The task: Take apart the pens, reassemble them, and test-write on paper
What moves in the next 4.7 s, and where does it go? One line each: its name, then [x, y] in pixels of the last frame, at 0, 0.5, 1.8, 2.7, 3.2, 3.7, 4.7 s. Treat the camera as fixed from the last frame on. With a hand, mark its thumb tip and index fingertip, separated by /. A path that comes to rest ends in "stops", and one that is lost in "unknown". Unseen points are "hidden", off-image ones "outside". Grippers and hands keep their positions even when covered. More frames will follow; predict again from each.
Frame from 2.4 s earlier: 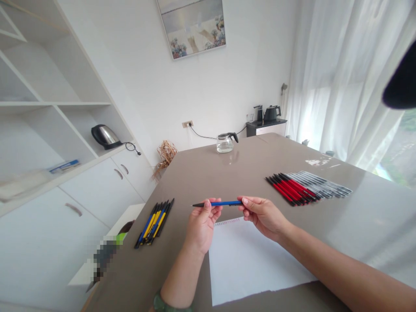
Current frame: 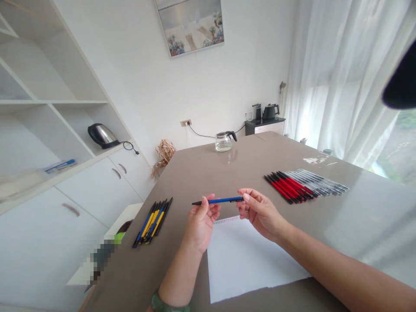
blue pen with black tip: [218, 200] [250, 194] [256, 206] stops
left hand: [207, 199]/[214, 197] [243, 226]/[247, 221] [249, 260]/[248, 236] stops
right hand: [245, 197]/[241, 194] [248, 192]/[242, 195] [245, 212]/[243, 215] stops

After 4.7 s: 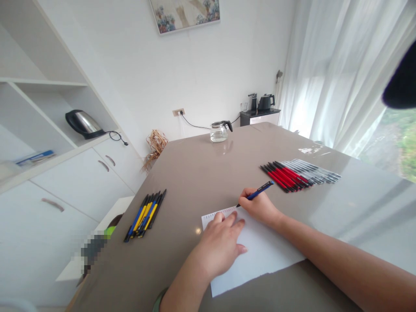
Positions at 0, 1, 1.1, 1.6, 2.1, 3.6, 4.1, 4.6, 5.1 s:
blue pen with black tip: [255, 194] [255, 194] [254, 195] [254, 195] [255, 195] [254, 194] [255, 194] [266, 179] [264, 168]
left hand: [248, 250]/[247, 227] [207, 234]/[194, 226] stops
right hand: [243, 201]/[242, 204] [244, 203]/[242, 205] [244, 203]/[242, 206] [244, 202]/[242, 205] [244, 202]/[242, 205] [244, 203]/[243, 205] [244, 203]/[243, 206] [251, 180]/[251, 182] [276, 166]/[262, 164]

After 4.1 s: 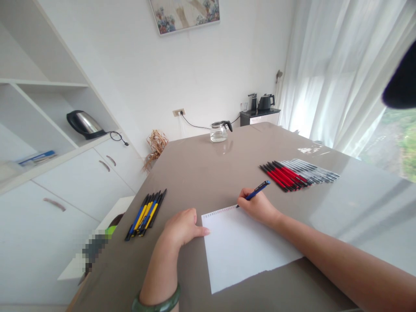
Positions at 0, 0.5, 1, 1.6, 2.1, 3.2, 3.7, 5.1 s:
blue pen with black tip: [254, 193] [265, 178] [266, 166] [266, 175] [266, 175] [288, 167] hidden [296, 171]
black pen barrel: [159, 208] [159, 208] [159, 208] [159, 208] [159, 208] [159, 208] [159, 208] [175, 202]
left hand: [207, 232]/[194, 225] [206, 232]/[194, 225] [207, 232]/[195, 225] [206, 232]/[195, 225] [206, 232]/[195, 225] [206, 232]/[195, 224] [206, 232]/[195, 225] [181, 207]/[178, 214]
right hand: [243, 202]/[242, 205] [249, 180]/[250, 181] [274, 166]/[260, 163] [278, 171]/[262, 176] [282, 176]/[252, 172] [294, 173]/[292, 175] [268, 177]/[268, 181] [245, 217]/[250, 216]

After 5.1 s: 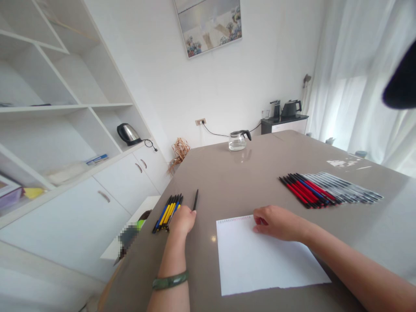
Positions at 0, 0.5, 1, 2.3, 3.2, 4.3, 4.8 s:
black pen barrel: [194, 205] [252, 211] [252, 224] [251, 227] stops
black pen tip section: [197, 193] [253, 185] [228, 202] [228, 203] [229, 200] stops
left hand: [198, 211]/[196, 216] [246, 218]/[245, 218] [227, 201]/[231, 199] [228, 201]/[230, 202] [229, 202]/[233, 199] [231, 203]/[235, 200] [233, 205]/[232, 204]
right hand: [258, 228]/[263, 228] [249, 208]/[250, 217] [249, 220]/[243, 233] [247, 229]/[252, 234] stops

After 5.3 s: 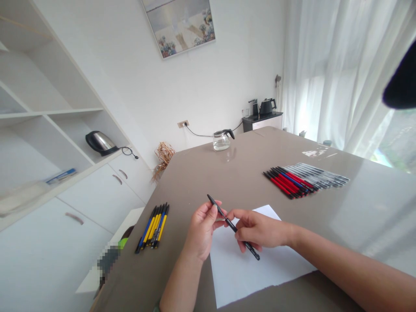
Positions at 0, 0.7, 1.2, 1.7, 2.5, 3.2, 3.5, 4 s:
black pen barrel: [240, 236] [253, 254] [255, 256] [255, 253] [252, 250] [257, 251] [258, 251] [252, 247]
black pen tip section: [212, 200] [210, 200] [195, 206] [196, 211] stops
small pen spring: hidden hidden [223, 213] [224, 213] [224, 208] [204, 209] [205, 210] hidden
thin ink refill: hidden [225, 219] [228, 220] [229, 220] [229, 217] [230, 216] [231, 215] [232, 209]
left hand: [217, 207]/[220, 204] [214, 206]/[218, 201] [199, 210]/[197, 207] [200, 215]/[196, 216] [227, 212]/[230, 213] [208, 213]/[205, 217] [209, 213]/[205, 217] [212, 206]/[211, 211]
right hand: [237, 235]/[228, 229] [234, 230]/[235, 235] [235, 229]/[238, 234] [236, 227]/[238, 233] [236, 225]/[238, 230] [239, 226]/[241, 231] [240, 226]/[242, 230] [237, 218]/[239, 223]

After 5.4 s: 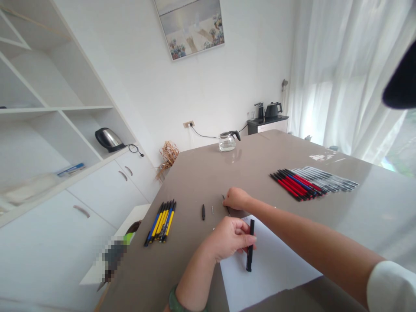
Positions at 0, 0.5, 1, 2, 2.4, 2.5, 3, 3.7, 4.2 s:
black pen barrel: [250, 245] [239, 223] [242, 204] [221, 194] [222, 195] [222, 195] [240, 200] [239, 200] [236, 202]
left hand: [257, 240]/[254, 240] [243, 214]/[246, 218] [239, 207]/[236, 201] [219, 200]/[219, 202] [218, 200]/[219, 204] [218, 200]/[219, 204] [232, 205]/[230, 201] [223, 200]/[223, 201] [224, 200]/[223, 200]
right hand: [226, 204]/[230, 205] [240, 193]/[239, 203] [254, 199]/[253, 202] [246, 201]/[243, 199] [239, 202]/[237, 203] [238, 201]/[237, 202] [255, 196]/[253, 199] [252, 200]/[252, 203] [249, 205]/[248, 207]

